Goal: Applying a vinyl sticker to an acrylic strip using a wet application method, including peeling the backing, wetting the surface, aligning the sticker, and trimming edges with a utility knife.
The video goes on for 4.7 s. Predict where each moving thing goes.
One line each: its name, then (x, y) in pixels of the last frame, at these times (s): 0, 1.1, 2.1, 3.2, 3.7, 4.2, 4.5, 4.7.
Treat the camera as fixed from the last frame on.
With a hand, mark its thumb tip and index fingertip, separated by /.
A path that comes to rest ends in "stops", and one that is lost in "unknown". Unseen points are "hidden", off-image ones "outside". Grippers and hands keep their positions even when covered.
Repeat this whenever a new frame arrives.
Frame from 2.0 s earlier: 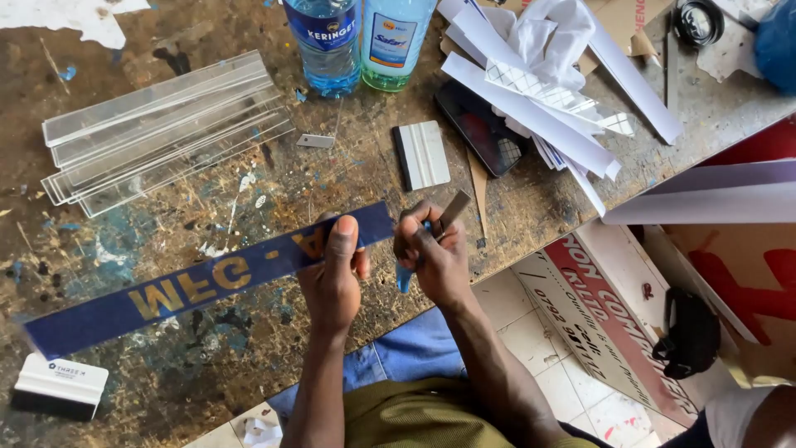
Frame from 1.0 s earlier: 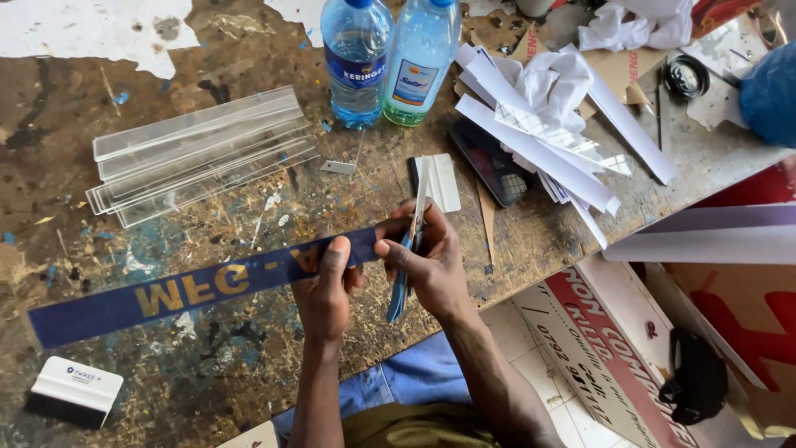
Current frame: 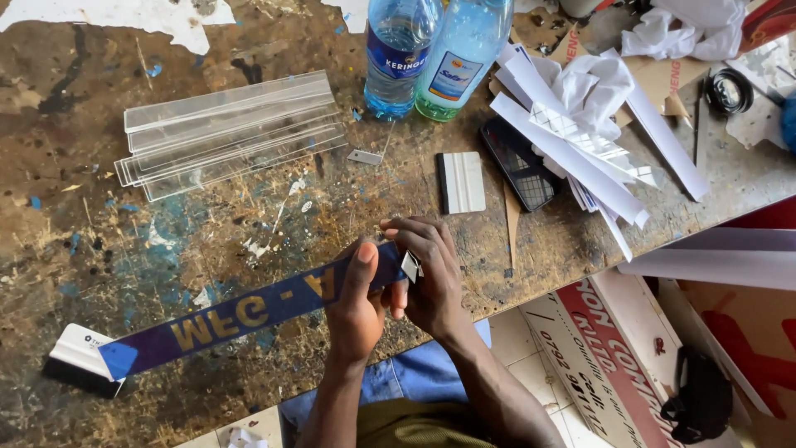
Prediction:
blue acrylic strip with gold MFG - A lettering: (255, 311) (262, 316) (247, 270) (255, 241) (258, 220) (286, 236) (306, 214) (330, 205)
blue utility knife: (414, 270) (427, 269) (442, 255) (457, 245) (437, 266) (444, 259) (449, 256) (454, 256)
left hand: (367, 247)/(398, 290) (402, 254)/(412, 295) (425, 249)/(424, 265) (409, 238)/(404, 269) (418, 238)/(417, 274) (324, 231)/(304, 245) (382, 255)/(361, 230) (379, 249)/(359, 224)
right hand: (371, 297)/(390, 231) (403, 258)/(397, 239) (422, 244)/(416, 247) (427, 241)/(445, 209) (412, 260)/(412, 244) (424, 251)/(425, 240) (436, 240)/(434, 230) (443, 239)/(443, 228)

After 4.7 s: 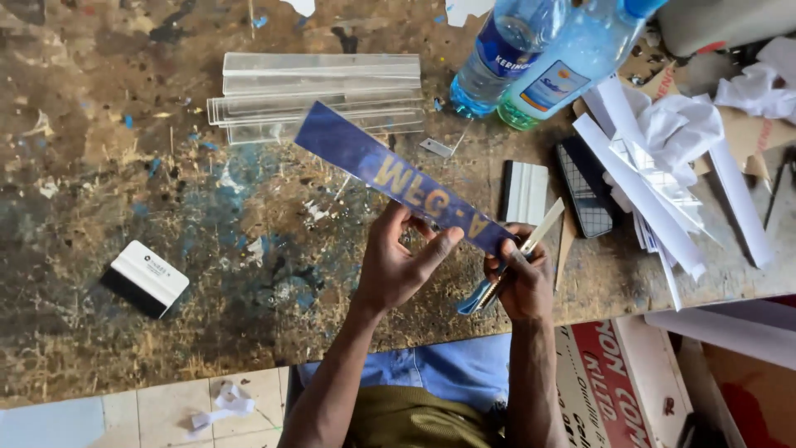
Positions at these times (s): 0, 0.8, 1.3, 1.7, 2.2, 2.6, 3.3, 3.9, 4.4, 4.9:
blue acrylic strip with gold MFG - A lettering: (408, 184) (402, 192) (406, 185) (400, 182) (409, 197) (407, 199) (436, 259) (431, 180) (437, 153) (456, 158)
blue utility knife: (511, 263) (507, 259) (506, 262) (502, 262) (517, 255) (547, 226) (578, 204) (551, 205) (504, 241) (466, 247)
left hand: (456, 235)/(441, 207) (407, 204)/(413, 210) (437, 221)/(432, 207) (429, 217)/(430, 203) (415, 235)/(430, 232) (403, 216)/(422, 176) (426, 249)/(436, 289) (418, 208)/(428, 229) (439, 191)/(440, 209) (445, 192)/(459, 209)
right hand: (505, 243)/(505, 232) (499, 242)/(502, 234) (496, 243)/(498, 236) (492, 242)/(494, 237) (507, 238)/(511, 230) (523, 216)/(524, 209) (542, 197)/(542, 189) (537, 183)/(544, 166) (529, 236)/(490, 227) (478, 216)/(442, 253)

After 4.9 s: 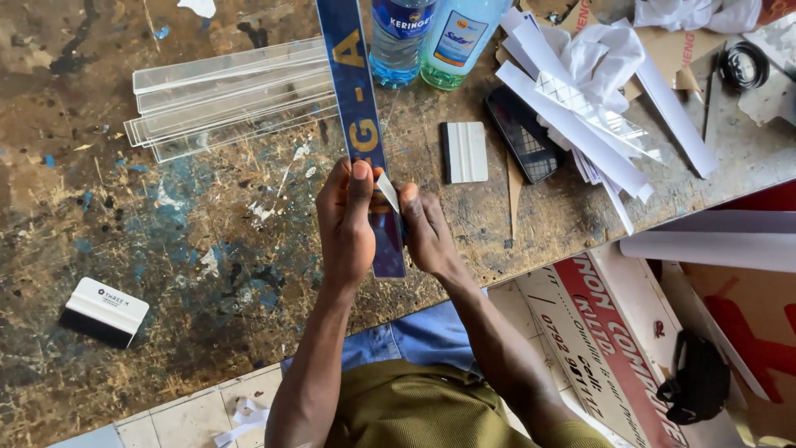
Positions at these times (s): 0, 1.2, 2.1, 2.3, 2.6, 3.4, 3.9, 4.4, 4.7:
blue acrylic strip with gold MFG - A lettering: (362, 131) (349, 129) (339, 128) (335, 126) (324, 121) (304, 115) (294, 116) (267, 133) (256, 153)
blue utility knife: (403, 217) (397, 218) (395, 226) (395, 231) (393, 242) (395, 254) (427, 234) (422, 232) (443, 212)
left hand: (356, 167)/(382, 180) (343, 175)/(369, 189) (337, 163)/(369, 179) (331, 162)/(359, 178) (322, 153)/(350, 169) (305, 136)/(337, 147) (298, 146)/(333, 141) (310, 165)/(319, 127) (317, 160)/(312, 135)
right hand: (405, 184)/(383, 227) (393, 185)/(366, 220) (400, 202)/(379, 237) (399, 206)/(382, 241) (395, 216)/(385, 259) (398, 229)/(391, 273) (393, 228)/(399, 208) (387, 214)/(391, 211) (410, 203)/(410, 200)

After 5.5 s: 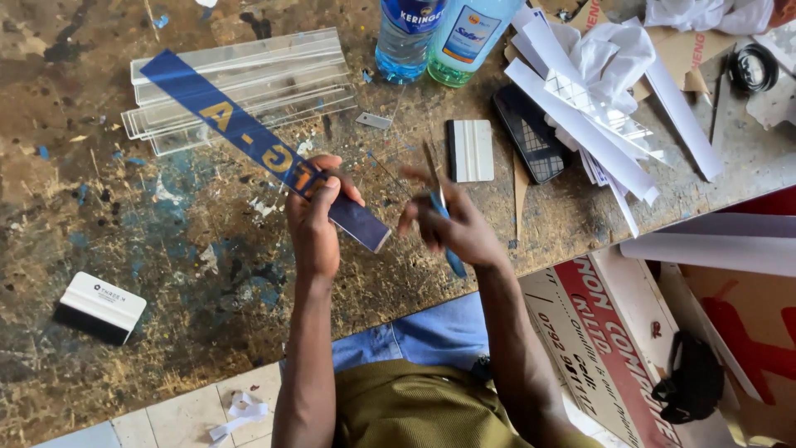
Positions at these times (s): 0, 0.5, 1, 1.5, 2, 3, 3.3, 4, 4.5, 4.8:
blue acrylic strip with gold MFG - A lettering: (267, 151) (338, 140) (338, 125) (338, 134) (344, 139) (325, 139) (331, 141) (343, 150) (346, 147) (340, 150)
blue utility knife: (442, 209) (438, 225) (452, 222) (437, 209) (435, 190) (447, 188) (432, 175) (432, 171) (433, 172) (443, 171)
left hand: (332, 180)/(336, 163) (394, 190)/(392, 182) (396, 177)/(391, 168) (387, 180)/(391, 147) (385, 196)/(389, 147) (377, 188)/(369, 139) (385, 191)/(376, 143) (392, 200)/(385, 152) stops
right hand: (414, 213)/(398, 171) (415, 224)/(398, 228) (428, 217)/(412, 216) (407, 183)/(404, 176) (410, 182)/(404, 160) (413, 176)/(412, 168) (391, 168)/(402, 141) (397, 168)/(406, 143) (394, 169)/(407, 146) (415, 167)/(416, 143)

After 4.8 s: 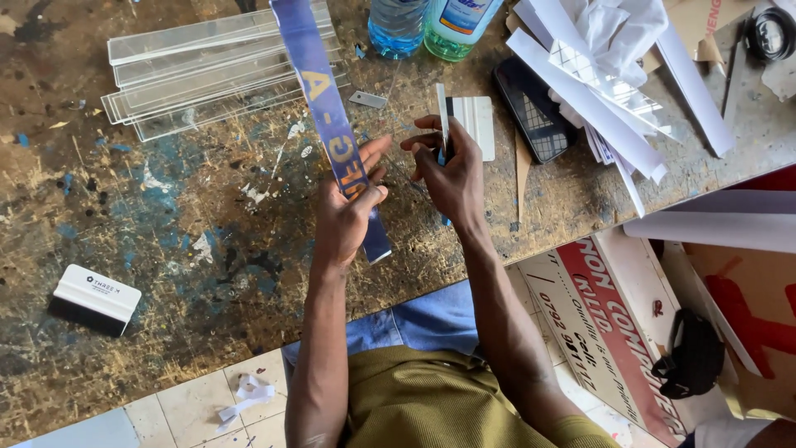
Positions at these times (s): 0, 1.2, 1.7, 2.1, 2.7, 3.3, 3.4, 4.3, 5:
blue acrylic strip with gold MFG - A lettering: (336, 132) (324, 135) (304, 139) (304, 139) (303, 140) (244, 155) (247, 159) (243, 223) (250, 225)
blue utility knife: (444, 153) (449, 149) (448, 150) (459, 151) (463, 151) (430, 191) (434, 186) (423, 190) (409, 209)
left hand: (388, 188)/(383, 136) (380, 189)/(376, 140) (365, 183)/(359, 137) (367, 181)/(360, 137) (365, 179)/(358, 139) (340, 170)/(350, 142) (377, 188)/(384, 176) (361, 184)/(374, 217) (380, 206)/(393, 202)
right hand: (415, 150)/(416, 124) (419, 160)/(431, 104) (418, 158)/(437, 99) (417, 151)/(432, 114) (422, 150)/(431, 123) (392, 200)/(395, 176) (397, 195)/(401, 172) (399, 202)/(403, 184) (419, 179)/(394, 214)

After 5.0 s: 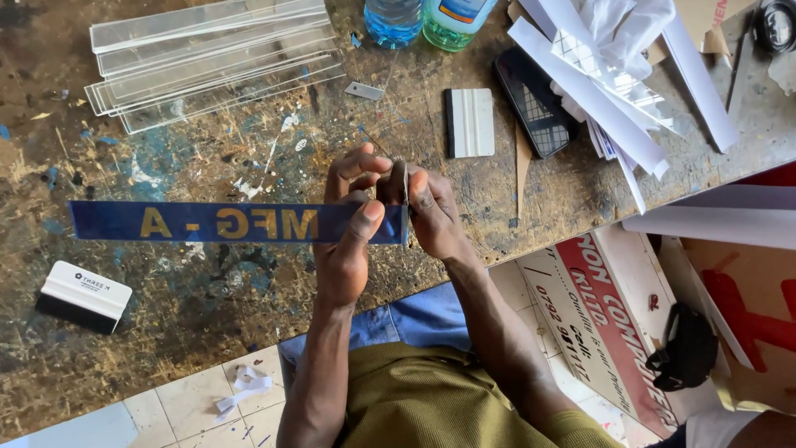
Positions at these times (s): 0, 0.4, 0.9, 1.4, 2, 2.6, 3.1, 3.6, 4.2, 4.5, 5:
blue acrylic strip with gold MFG - A lettering: (239, 223) (241, 219) (242, 218) (242, 217) (242, 215) (244, 214) (242, 208) (243, 211) (224, 220) (212, 227) (220, 226)
blue utility knife: (405, 205) (404, 208) (405, 210) (404, 210) (402, 209) (396, 210) (386, 215) (388, 223) (447, 161) (441, 149) (455, 149)
left hand: (375, 203)/(388, 199) (377, 208)/(387, 166) (376, 210)/(389, 168) (378, 208)/(392, 171) (374, 202)/(391, 171) (366, 190)/(391, 180) (352, 174)/(371, 155) (342, 168)/(359, 137) (331, 168)/(352, 159) (339, 180)/(363, 177) (347, 188)/(370, 203)
right hand: (416, 174)/(390, 209) (413, 179)/(390, 212) (415, 181)/(389, 212) (413, 182)/(387, 213) (409, 181)/(387, 215) (404, 182)/(387, 226) (391, 187)/(369, 227) (393, 198)/(372, 229) (411, 168)/(430, 165) (449, 146)/(413, 149) (439, 148)/(423, 117)

